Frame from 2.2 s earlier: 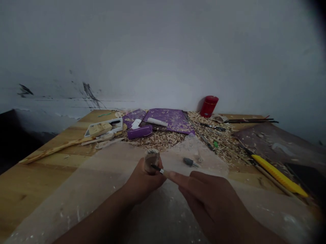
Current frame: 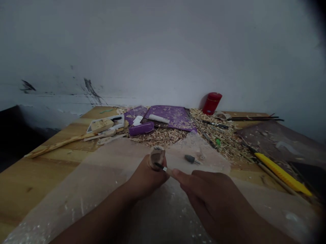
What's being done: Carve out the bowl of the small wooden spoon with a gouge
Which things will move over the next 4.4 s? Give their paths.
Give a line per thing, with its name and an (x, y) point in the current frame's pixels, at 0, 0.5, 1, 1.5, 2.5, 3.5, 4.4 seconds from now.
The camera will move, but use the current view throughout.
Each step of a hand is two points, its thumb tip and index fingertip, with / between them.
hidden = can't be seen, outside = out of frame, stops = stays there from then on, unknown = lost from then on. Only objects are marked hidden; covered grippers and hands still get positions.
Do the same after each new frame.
small wooden spoon: (156, 161) (154, 160) (153, 158) (156, 159) (151, 153) (149, 150) (150, 150)
wooden-handled carving gouge: (170, 172) (167, 173) (170, 169) (172, 172) (175, 162) stops
left hand: (170, 178)/(163, 175) (167, 172)/(161, 170) (162, 167)/(158, 168) (161, 168)/(160, 168) (164, 164)/(155, 168) (162, 160)/(157, 160) (162, 155)/(162, 152)
right hand: (190, 189)/(174, 175) (183, 190)/(169, 174) (188, 183)/(172, 170) (189, 196)/(174, 175) (188, 176)/(177, 165) (192, 182)/(177, 165) (190, 179)/(175, 164)

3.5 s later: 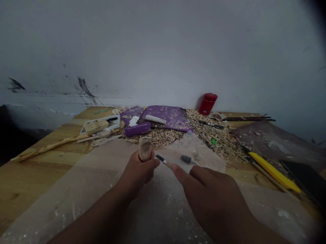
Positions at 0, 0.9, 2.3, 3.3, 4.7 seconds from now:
small wooden spoon: (145, 151) (146, 150) (152, 166) (150, 161) (154, 165)
wooden-handled carving gouge: (170, 165) (170, 164) (168, 179) (162, 176) (168, 178)
left hand: (158, 161)/(153, 161) (159, 156)/(158, 153) (168, 181)/(160, 179) (170, 166)/(158, 171) (174, 173)/(163, 178)
right hand: (188, 182)/(173, 166) (186, 180)/(171, 165) (190, 192)/(173, 185) (178, 192)/(165, 177) (186, 190)/(168, 180)

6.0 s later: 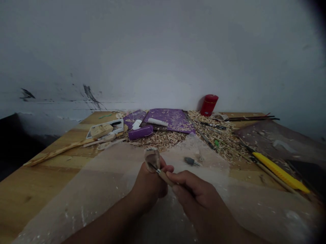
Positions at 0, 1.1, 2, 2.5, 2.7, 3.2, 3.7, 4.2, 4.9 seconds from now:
wooden-handled carving gouge: (165, 178) (167, 175) (170, 172) (171, 175) (169, 175) (173, 168) (170, 174) (171, 173) (164, 170)
left hand: (173, 166)/(163, 172) (174, 167)/(164, 171) (169, 169)/(164, 170) (173, 172)/(164, 172) (172, 168)/(163, 171) (169, 164)/(162, 169) (165, 163)/(158, 172) (166, 165)/(161, 173) (167, 161)/(159, 166)
right hand: (176, 188)/(165, 180) (184, 192)/(171, 180) (188, 184)/(172, 175) (187, 190)/(172, 177) (185, 190)/(172, 176) (182, 176)/(171, 168) (188, 186)/(170, 172) (189, 190)/(172, 174) (176, 187)/(166, 173)

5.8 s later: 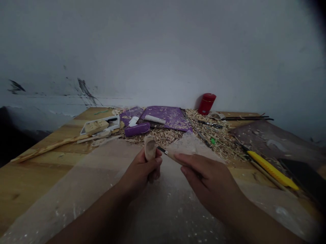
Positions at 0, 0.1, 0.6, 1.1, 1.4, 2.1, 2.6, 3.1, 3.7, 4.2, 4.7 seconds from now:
small wooden spoon: (150, 150) (150, 153) (152, 157) (155, 159) (152, 157) (148, 153) (151, 147) (153, 152) (170, 172) (158, 154) (147, 160)
wooden-handled carving gouge: (173, 157) (173, 159) (169, 168) (169, 169) (166, 169) (168, 162) (185, 156) (179, 148) (186, 153) (177, 158) (172, 162)
left hand: (161, 158)/(158, 157) (162, 159)/(158, 157) (161, 163)/(159, 163) (164, 166)/(159, 167) (165, 168)/(160, 165) (164, 160)/(157, 167) (156, 156)/(154, 145) (155, 148)/(155, 161) (176, 188)/(176, 168) (155, 154)/(159, 150) (147, 149)/(155, 158)
right hand: (186, 170)/(173, 157) (188, 171)/(174, 159) (189, 188)/(170, 168) (190, 191)/(170, 168) (183, 188)/(167, 169) (180, 174)/(170, 160) (192, 160)/(184, 154) (190, 160)/(180, 145) (180, 161)/(182, 164) (176, 166)/(179, 174) (176, 173)/(170, 160)

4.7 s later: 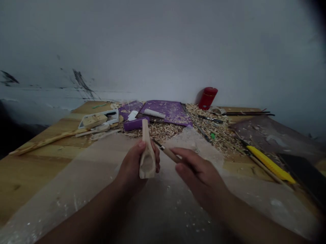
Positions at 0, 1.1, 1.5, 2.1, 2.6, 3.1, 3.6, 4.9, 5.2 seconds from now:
small wooden spoon: (147, 153) (150, 153) (151, 157) (147, 151) (142, 145) (166, 164) (176, 141) (153, 151) (153, 152)
wooden-handled carving gouge: (172, 155) (163, 173) (163, 171) (175, 151) (173, 151) (182, 150) (207, 130) (170, 155) (171, 157)
left hand: (147, 143)/(155, 152) (152, 143)/(155, 153) (156, 147)/(157, 157) (155, 142)/(156, 146) (154, 144)/(150, 147) (164, 179)/(163, 180) (143, 140)/(144, 139) (164, 153)/(159, 158) (167, 157)/(158, 159)
right hand: (176, 167)/(170, 153) (178, 181)/(168, 174) (176, 178)/(168, 172) (184, 157)/(178, 152) (182, 159)/(177, 153) (177, 159)/(180, 163) (198, 137)/(199, 145) (189, 171)/(173, 157) (185, 171)/(174, 160)

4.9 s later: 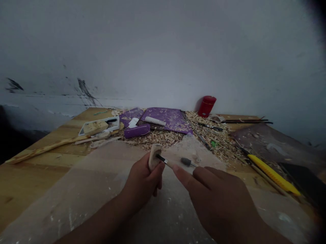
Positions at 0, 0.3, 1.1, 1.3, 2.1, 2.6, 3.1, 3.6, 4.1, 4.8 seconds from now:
small wooden spoon: (154, 160) (154, 162) (153, 161) (153, 160) (154, 164) (156, 162) (155, 163) (155, 161) (155, 161) (147, 165)
wooden-handled carving gouge: (172, 165) (172, 167) (174, 163) (173, 165) (173, 164) (178, 163) (173, 168) (170, 165) (171, 169) (161, 174)
left hand: (165, 163)/(160, 168) (168, 167)/(159, 169) (169, 171)/(159, 175) (169, 167)/(158, 171) (171, 177)/(159, 177) (170, 175)/(160, 176) (171, 175)/(160, 177) (171, 174)/(162, 177) (169, 172)/(164, 175) (167, 170)/(154, 168)
right hand: (191, 182)/(175, 167) (187, 182)/(175, 170) (189, 176)/(175, 164) (191, 179)/(177, 167) (188, 174)/(176, 167) (197, 176)/(179, 165) (191, 182)/(176, 172) (185, 176)/(171, 166) (188, 181)/(172, 168) (175, 198)/(164, 175)

